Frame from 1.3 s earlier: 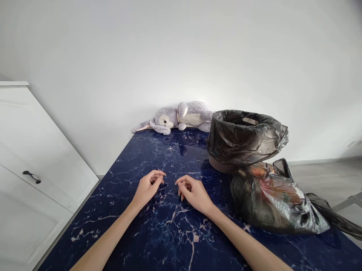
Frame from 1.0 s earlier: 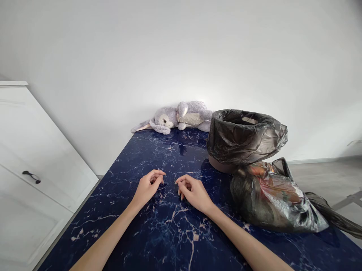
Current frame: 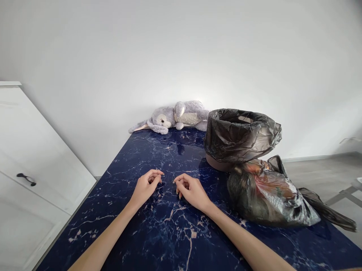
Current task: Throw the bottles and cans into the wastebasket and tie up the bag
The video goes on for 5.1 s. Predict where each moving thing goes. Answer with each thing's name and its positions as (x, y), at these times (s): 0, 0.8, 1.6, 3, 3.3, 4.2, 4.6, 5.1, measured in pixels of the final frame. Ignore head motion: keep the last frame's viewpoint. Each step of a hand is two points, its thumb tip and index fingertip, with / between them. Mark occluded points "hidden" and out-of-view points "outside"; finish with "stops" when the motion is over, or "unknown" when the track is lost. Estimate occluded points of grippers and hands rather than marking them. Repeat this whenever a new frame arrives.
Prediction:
black plastic bag: (269, 194) (269, 194) (269, 194) (242, 193) (200, 188) (173, 163) (173, 166) (174, 169)
left hand: (162, 175)/(163, 176) (162, 175)/(164, 176) (161, 175)/(162, 175) (158, 176)/(160, 176) (158, 174)/(160, 173) (169, 185)/(175, 176) (165, 180)/(168, 174) (166, 180)/(169, 180)
right hand: (176, 182)/(174, 184) (175, 182)/(174, 185) (177, 183)/(175, 185) (275, 219)/(265, 205) (222, 215)/(214, 203) (178, 189)/(175, 182) (177, 196)/(172, 185) (191, 176)/(184, 176)

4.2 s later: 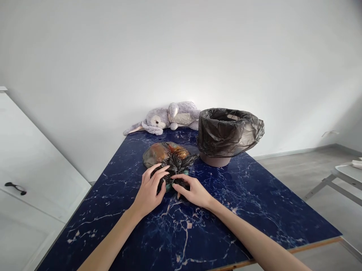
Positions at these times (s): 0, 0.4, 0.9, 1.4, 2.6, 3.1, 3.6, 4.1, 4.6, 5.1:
black plastic bag: (167, 161) (167, 164) (169, 167) (168, 170) (164, 172) (163, 167) (167, 166) (163, 169) (163, 171) (165, 176)
left hand: (164, 183)/(170, 174) (160, 178)/(163, 172) (161, 178)/(165, 178) (161, 180)/(165, 176) (148, 170)/(144, 167) (139, 169)/(134, 167) (155, 178)/(158, 173) (133, 170)/(131, 169) (129, 172)/(107, 160) (152, 187)/(160, 189)
right hand: (173, 185)/(170, 179) (171, 191)/(167, 182) (184, 172)/(178, 173) (178, 181)/(176, 179) (178, 181)/(181, 185) (186, 175)/(188, 178) (177, 189)/(178, 185) (189, 170)/(190, 173) (179, 186)/(181, 189) (176, 194)/(174, 200)

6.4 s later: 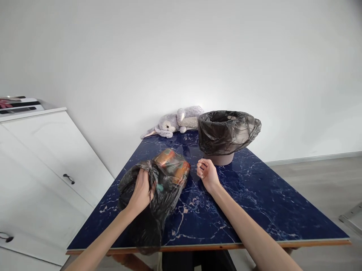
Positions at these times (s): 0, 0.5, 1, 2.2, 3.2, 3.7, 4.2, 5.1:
black plastic bag: (159, 190) (158, 194) (157, 187) (162, 184) (163, 184) (164, 180) (166, 185) (165, 184)
orange soda can: hidden hidden (161, 163) hidden (126, 177) stops
orange soda can: (181, 172) (181, 172) (181, 172) (181, 172) (181, 172) (181, 172) (181, 172) (181, 187)
left hand: (154, 185)/(152, 166) (154, 169)/(160, 166) (166, 163)/(163, 153) unknown
right hand: (201, 160)/(200, 163) (194, 165)/(192, 165) (184, 172)/(183, 164) (190, 170)/(191, 169) (191, 169)/(192, 169) (192, 170)/(193, 170) (192, 171)/(193, 170) (184, 172)/(188, 170)

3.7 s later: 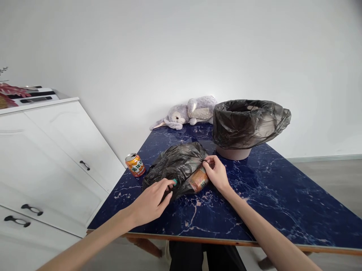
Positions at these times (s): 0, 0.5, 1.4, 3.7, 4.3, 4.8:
black plastic bag: (175, 169) (178, 175) (177, 173) (172, 182) (174, 183) (176, 180)
orange soda can: (199, 180) (199, 180) (194, 177) (124, 174) (129, 169) (129, 169)
left hand: (172, 193)/(177, 187) (178, 200)/(184, 212) (180, 186)/(175, 171) (129, 172)/(112, 160) (165, 186)/(172, 172) (170, 176)/(172, 168)
right hand: (204, 162)/(206, 161) (205, 162)/(205, 161) (196, 163)/(199, 161) (197, 166)/(197, 165) (199, 165)/(198, 165) (204, 166)/(201, 153)

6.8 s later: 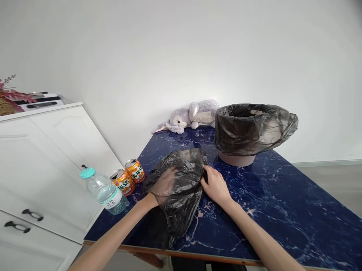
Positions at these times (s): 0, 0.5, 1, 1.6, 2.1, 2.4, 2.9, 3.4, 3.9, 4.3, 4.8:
black plastic bag: (175, 190) (174, 187) (180, 191) (202, 208) (206, 209) (206, 211) (201, 224) (196, 228) (224, 230) (207, 229) (198, 219)
clear bottle with teal cap: hidden hidden (173, 179) (135, 181) (138, 175) (137, 171) stops
right hand: (204, 176)/(202, 167) (203, 174)/(202, 165) (206, 176)/(208, 165) (234, 196)/(232, 178) (242, 202)/(239, 179) (238, 235)/(227, 210) (243, 219)/(235, 206) (232, 206)/(231, 201) (276, 210)/(279, 197) (233, 241)/(225, 206) (233, 216)/(227, 190)

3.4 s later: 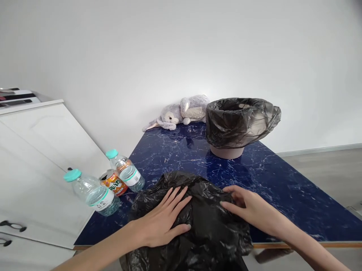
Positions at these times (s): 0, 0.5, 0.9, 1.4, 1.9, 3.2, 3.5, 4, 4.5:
black plastic bag: (189, 222) (216, 221) (199, 222) (192, 214) (200, 205) (201, 195) (202, 195) (200, 193) (199, 194)
left hand: (186, 229)/(193, 196) (167, 202)/(171, 183) (184, 217)/(191, 193) outside/(172, 237) (148, 200)/(156, 193) (188, 204)/(189, 181) (188, 202)/(188, 181) (188, 199)/(186, 182) (189, 197)/(187, 181)
right hand: (223, 198)/(222, 193) (261, 198)/(264, 186) (224, 230)/(216, 199) (224, 207)/(218, 183) (245, 227)/(234, 216) (220, 210)/(218, 183) stops

